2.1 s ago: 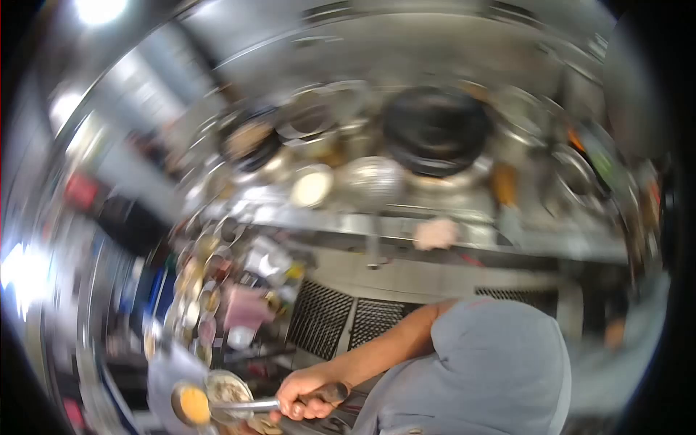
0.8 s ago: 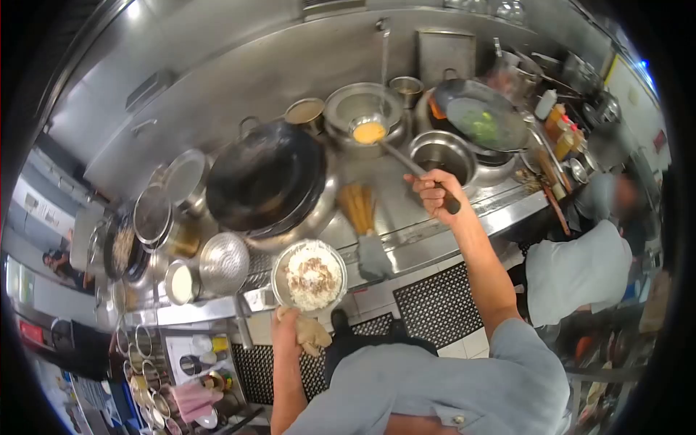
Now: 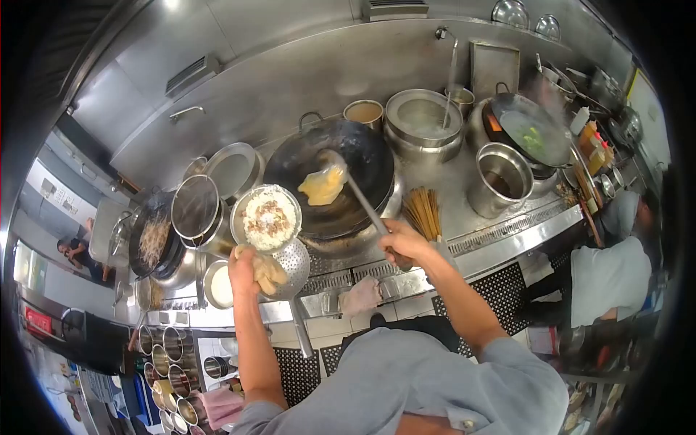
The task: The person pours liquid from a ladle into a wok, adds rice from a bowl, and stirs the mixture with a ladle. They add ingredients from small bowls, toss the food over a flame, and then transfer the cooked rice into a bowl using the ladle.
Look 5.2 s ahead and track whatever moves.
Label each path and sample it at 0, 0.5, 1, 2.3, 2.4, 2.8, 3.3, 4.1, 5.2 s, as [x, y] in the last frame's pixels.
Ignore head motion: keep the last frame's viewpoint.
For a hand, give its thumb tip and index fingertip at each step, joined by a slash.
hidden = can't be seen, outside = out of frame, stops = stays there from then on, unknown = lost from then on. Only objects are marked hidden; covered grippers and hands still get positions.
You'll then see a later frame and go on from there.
long steel ladle with wooden handle: [364, 204] [362, 210] [360, 218] [518, 201] [525, 200] [507, 181] [360, 204] [354, 215] [356, 202]
small steel rice bowl: [266, 217] [268, 181] [274, 180] [283, 197] [280, 200] [267, 222] [256, 240] [242, 249] [258, 233]
beige cloth: [266, 272] [260, 228] [264, 225] [277, 247] [274, 252] [269, 277] [262, 292] [250, 301] [264, 287]
left hand: [252, 249]/[251, 245] [250, 206]/[259, 206] [251, 199]/[262, 202] [263, 225]/[263, 220] [261, 228]/[260, 223] [252, 255]/[251, 249] [245, 272]/[244, 268] [232, 279]/[231, 279] [246, 264]/[244, 266]
right hand: [381, 240]/[374, 225] [366, 244]/[364, 229] [369, 254]/[364, 243] [523, 207]/[525, 213] [530, 213]/[532, 217] [528, 218]/[521, 211] [380, 235]/[375, 228] [368, 251]/[365, 229] [380, 264]/[381, 234]

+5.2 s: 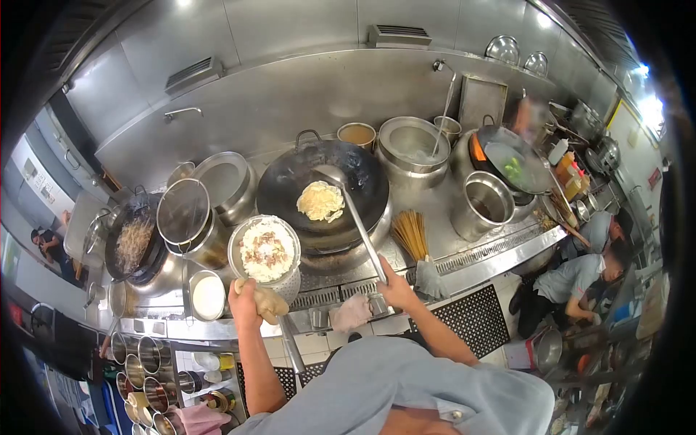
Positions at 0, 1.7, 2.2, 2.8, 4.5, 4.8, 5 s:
long steel ladle with wooden handle: [359, 225] hidden hidden [373, 250] [389, 243] [394, 253] [394, 253]
small steel rice bowl: [264, 250] hidden hidden [289, 236] [322, 196] [412, 161] [500, 272]
beige cloth: [269, 303] hidden hidden hidden hidden [357, 207] [433, 294]

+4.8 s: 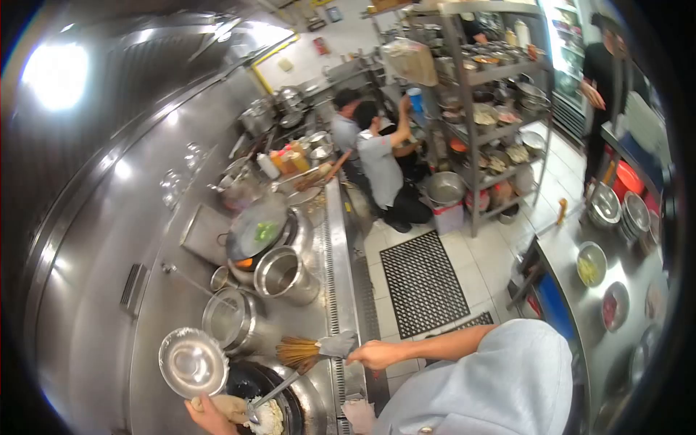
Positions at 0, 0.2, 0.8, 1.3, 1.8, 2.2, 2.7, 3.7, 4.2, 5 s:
long steel ladle with wooden handle: [278, 388] [278, 388] [278, 388] [278, 388] [278, 388] [261, 394] [213, 403] [223, 413] [287, 411] [287, 411]
small steel rice bowl: [194, 363] [290, 313] [626, 237] [624, 190] hidden hidden hidden hidden hidden hidden
beige cloth: [228, 409] [308, 372] [603, 268] [598, 244] [370, 420] [312, 434] [296, 425] [296, 433] outside outside
large black wok: [256, 400] [256, 400] [256, 400] [256, 400] [256, 400] [256, 400] [239, 424] [243, 427] [242, 409] [242, 406]
left hand: [206, 397]/[200, 394] [290, 352]/[287, 347] [609, 247]/[607, 246] [594, 223]/[601, 227] [348, 429]/[364, 398] outside/[299, 433] [285, 428]/[286, 423] [298, 431]/[303, 431] outside/[288, 433] outside/[288, 434]
right hand: [366, 362]/[347, 362] [415, 358]/[399, 362] [541, 328]/[535, 322] [528, 312]/[520, 302] [350, 395]/[342, 379] [280, 339]/[279, 349] [177, 377]/[179, 379] [161, 410]/[165, 411] [345, 391]/[325, 390] [239, 313]/[235, 312]

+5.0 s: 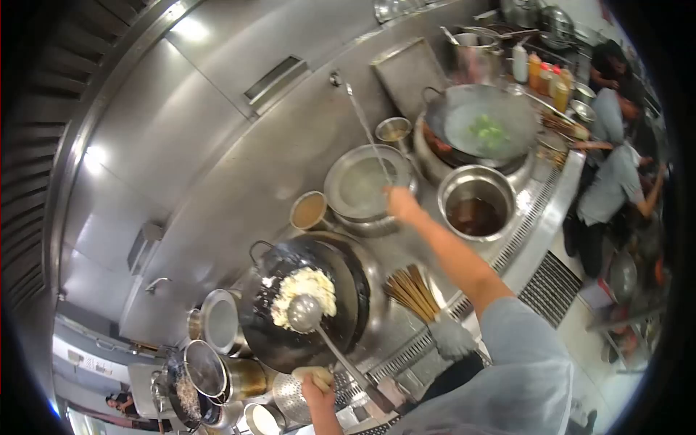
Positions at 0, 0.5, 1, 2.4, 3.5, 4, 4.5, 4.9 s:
long steel ladle with wooden handle: [337, 353] [337, 353] [337, 353] [315, 352] [335, 341] stops
beige cloth: [315, 378] [316, 379] [317, 379] [349, 399] outside outside stops
large black wok: [299, 306] [300, 302] [300, 304] [309, 332] [296, 309] stops
left hand: [308, 373]/[313, 369] [310, 372]/[320, 372] [304, 372]/[313, 370] [334, 394]/[327, 388] outside outside stops
right hand: [389, 201]/[386, 194] [378, 173]/[379, 171] [352, 232]/[320, 220] [291, 403]/[282, 393] [448, 369]/[445, 360] [458, 393]/[464, 380] [458, 414]/[465, 402] [465, 420]/[471, 409]

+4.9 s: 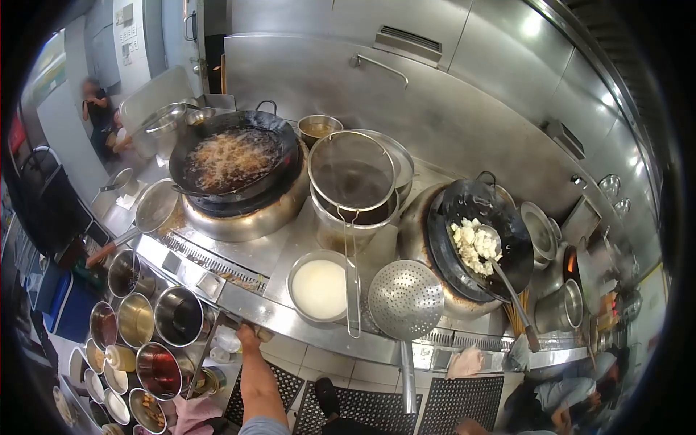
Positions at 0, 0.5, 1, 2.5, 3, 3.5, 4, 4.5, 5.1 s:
long steel ladle with wooden handle: [508, 286] [508, 286] [508, 286] [508, 286] [509, 285] [527, 238] [536, 229] [528, 240] [528, 218]
beige cloth: [261, 332] [262, 332] [262, 332] outside [498, 300] [503, 325] [502, 360] [496, 307] [496, 299]
large black wok: [487, 239] [487, 239] [487, 239] [487, 239] [488, 242] [488, 253] [489, 277] [483, 252] [483, 238]
left hand: [246, 319]/[248, 317] [245, 321]/[246, 316] [247, 320]/[248, 314] outside [500, 286]/[505, 293] [504, 324]/[508, 325] [509, 340]/[510, 338] [497, 318]/[498, 309] [501, 288]/[498, 289]
right hand: [455, 429]/[458, 423] [455, 431]/[457, 429] [456, 431]/[460, 425] [460, 384]/[459, 384] [539, 328]/[547, 312] [591, 207]/[589, 202] [596, 195]/[594, 197] [586, 205]/[585, 204] [581, 193]/[580, 193]

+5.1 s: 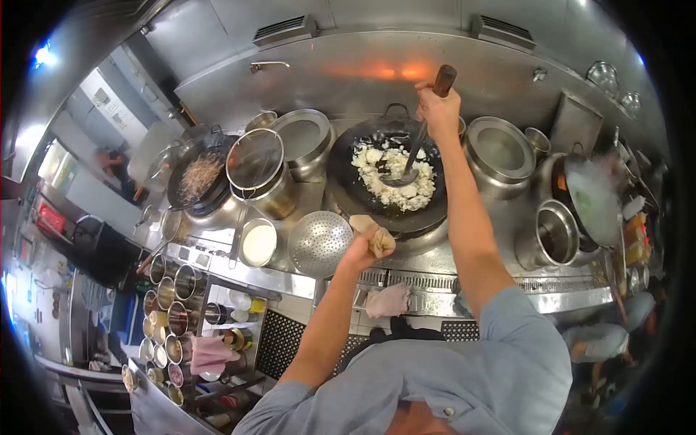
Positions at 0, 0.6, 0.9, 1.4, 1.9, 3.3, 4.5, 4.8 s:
long steel ladle with wooden handle: [418, 141] [441, 155] [408, 161] [420, 145] [414, 150] [392, 148] [407, 152] [412, 153]
beige cloth: [374, 236] [374, 229] [379, 249] [378, 255] [376, 251] [369, 253] [370, 231] [372, 231]
large black wok: [389, 174] [395, 174] [395, 183] [392, 192] [403, 178] [392, 186] [392, 174] [392, 173]
left hand: [375, 224]/[381, 225] [373, 220]/[380, 226] [382, 240]/[386, 245] [381, 254]/[387, 252] [380, 250]/[383, 247] [374, 246]/[375, 251] [368, 226]/[372, 224] [373, 224]/[374, 224]
right hand: [421, 92]/[420, 93] [446, 107]/[446, 107] [428, 117]/[427, 118] [416, 83]/[417, 88] [406, 96]/[406, 97] [410, 84]/[409, 87] [398, 101]/[398, 101] [405, 108]/[404, 108]

